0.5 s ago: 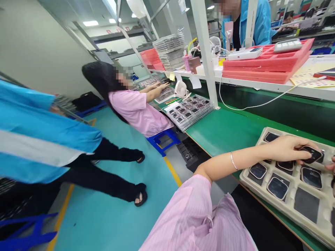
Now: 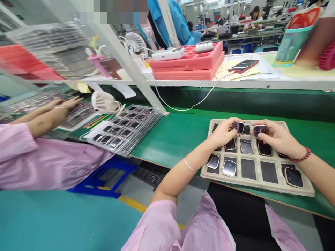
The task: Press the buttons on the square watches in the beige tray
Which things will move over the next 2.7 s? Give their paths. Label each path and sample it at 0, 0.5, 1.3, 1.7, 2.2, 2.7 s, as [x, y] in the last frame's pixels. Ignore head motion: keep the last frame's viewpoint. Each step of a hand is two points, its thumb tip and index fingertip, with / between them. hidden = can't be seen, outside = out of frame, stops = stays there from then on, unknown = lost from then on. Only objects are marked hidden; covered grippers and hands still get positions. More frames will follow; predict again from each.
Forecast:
right hand: [254, 134]/[251, 127] [256, 136]/[253, 130] [256, 136]/[250, 128] [256, 133]/[251, 128] [258, 128]/[253, 130] unknown

